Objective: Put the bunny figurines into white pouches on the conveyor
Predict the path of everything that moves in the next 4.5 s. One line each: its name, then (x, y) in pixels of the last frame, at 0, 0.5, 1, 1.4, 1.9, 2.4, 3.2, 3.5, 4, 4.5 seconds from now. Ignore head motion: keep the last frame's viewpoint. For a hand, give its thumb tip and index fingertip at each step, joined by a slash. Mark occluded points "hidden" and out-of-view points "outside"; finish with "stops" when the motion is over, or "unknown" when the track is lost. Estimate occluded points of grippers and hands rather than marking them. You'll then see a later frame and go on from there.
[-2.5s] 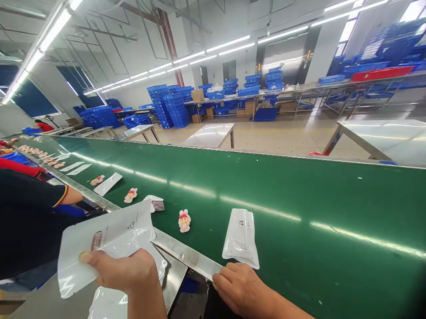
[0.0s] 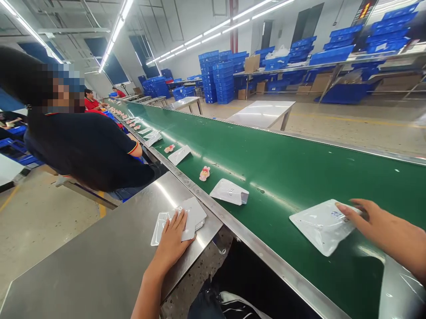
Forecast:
white pouch: (324, 225) (352, 238) (352, 238) (352, 238) (352, 238) (352, 238) hidden hidden hidden hidden
white pouch: (186, 220) (219, 225) (209, 209) (212, 207) (234, 214) (233, 223) (238, 204) (243, 195) (256, 194) (276, 206)
pink bunny figurine: (204, 173) (204, 173) (213, 181) (220, 186) (236, 194) (253, 205) (276, 218) (271, 222) (275, 223) (323, 189)
left hand: (192, 235)/(188, 212) (215, 227)/(225, 222) (208, 207)/(210, 201) (219, 210)/(221, 211) (242, 219)/(234, 220) (236, 230)/(231, 231) (236, 199)/(238, 205) (232, 182)/(239, 181) (257, 190)/(259, 183) (282, 214)/(279, 208)
right hand: (337, 206)/(348, 204) (229, 225)/(227, 218) (217, 173)/(218, 181) (220, 176)/(224, 180) (244, 182)/(242, 189) (258, 191)/(257, 200) (270, 195)/(271, 204) (262, 204)/(264, 211) (268, 203)/(273, 211) (328, 174)/(314, 174)

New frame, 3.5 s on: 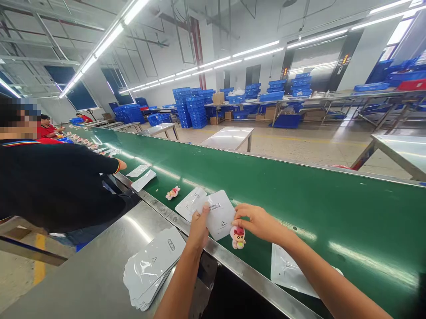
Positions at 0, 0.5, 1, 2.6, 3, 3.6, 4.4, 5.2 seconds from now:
white pouch: (217, 214) (229, 212) (246, 220) hidden hidden (329, 264) (329, 264) hidden
pink bunny figurine: (238, 236) (244, 236) (263, 201) hidden hidden hidden hidden hidden
white pouch: (156, 261) (156, 261) (156, 261) (155, 257) (172, 251) (217, 265) (227, 260) (263, 226)
pink bunny figurine: (173, 192) (173, 192) (173, 192) (173, 192) (173, 192) (223, 226) (224, 241) hidden
white pouch: (144, 180) (144, 180) (144, 180) (144, 180) (144, 180) (144, 180) (144, 180) (207, 216)
left hand: (207, 203)/(214, 201) (230, 208)/(231, 201) (252, 227)/(250, 221) (177, 250)/(175, 235) (181, 255)/(188, 236) (213, 258)/(220, 263) (234, 264)/(231, 252) (198, 218)/(205, 208)
right hand: (234, 220)/(237, 227) (240, 218)/(245, 225) (271, 188)/(264, 189) unknown

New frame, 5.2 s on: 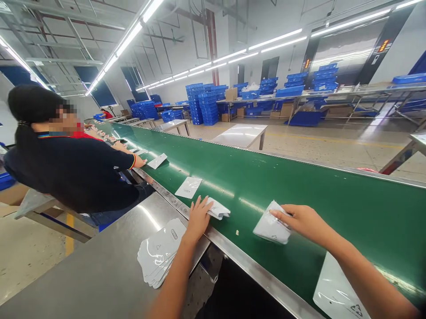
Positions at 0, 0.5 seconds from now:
white pouch: (273, 224) (291, 229)
white pouch: (216, 209) (264, 213)
left hand: (207, 211)/(215, 202) (270, 225)/(256, 201)
right hand: (274, 210)/(284, 222) (293, 204)/(294, 199)

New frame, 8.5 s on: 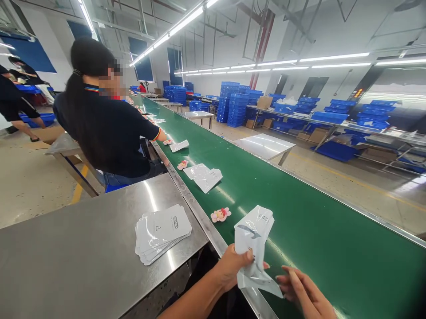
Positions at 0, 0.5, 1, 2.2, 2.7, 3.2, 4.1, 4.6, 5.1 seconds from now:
white pouch: (252, 257) (227, 261) (246, 262) (281, 244) (317, 262) stops
pink bunny figurine: (220, 214) (226, 225) (257, 235) hidden hidden hidden hidden hidden hidden
white pouch: (195, 171) (195, 171) (195, 171) (221, 192) (233, 196) (222, 231) (208, 218) (233, 231) (256, 244)
pink bunny figurine: (182, 165) (182, 165) (182, 165) (182, 165) (182, 165) (182, 165) (182, 165) (244, 203) hidden
left hand: (253, 253)/(261, 254) (233, 264)/(235, 260) (254, 264)/(253, 261) (219, 196)/(216, 188) (224, 194)/(226, 198) (213, 211)/(220, 211) (208, 210)/(212, 207) (239, 236)/(233, 237) (263, 254)/(260, 253)
right hand: (290, 271)/(281, 267) (232, 216)/(234, 221) (262, 222)/(261, 228) (289, 220)/(291, 225) (247, 213)/(241, 199) (241, 229)/(237, 235) (233, 201)/(230, 210) (255, 194)/(250, 200) (253, 251)/(250, 253)

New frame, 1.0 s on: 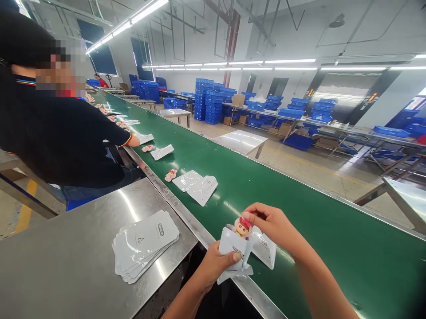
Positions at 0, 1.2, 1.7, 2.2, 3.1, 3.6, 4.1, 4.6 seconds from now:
white pouch: (234, 254) (263, 230) (292, 240) (292, 240) (292, 240) (292, 240) (292, 240) hidden
white pouch: (186, 180) (206, 190) (218, 193) (209, 230) (194, 219) (220, 228) (242, 236) (255, 227)
pink bunny figurine: (171, 175) (171, 175) (171, 175) (171, 175) (171, 175) (228, 198) hidden hidden
left hand: (242, 254)/(240, 251) (204, 194)/(199, 187) (208, 192)/(210, 196) (199, 211)/(205, 210) (194, 211)/(197, 206) (226, 230)/(221, 232) (248, 242)/(246, 241) (174, 238)/(164, 215)
right hand: (245, 213)/(245, 219) (267, 206)/(269, 210) (231, 207)/(224, 195) (227, 223)/(225, 229) (217, 198)/(215, 206) (237, 188)/(233, 195) (240, 242)/(237, 244) (260, 209)/(264, 218)

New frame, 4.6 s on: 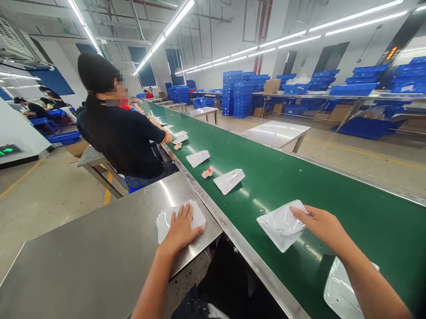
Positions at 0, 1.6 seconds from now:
white pouch: (283, 225) (330, 247)
white pouch: (181, 220) (224, 223)
pink bunny figurine: (208, 173) (220, 184)
left hand: (201, 225)/(193, 204) (228, 218)/(227, 221)
right hand: (293, 208)/(298, 219) (228, 178)/(228, 184)

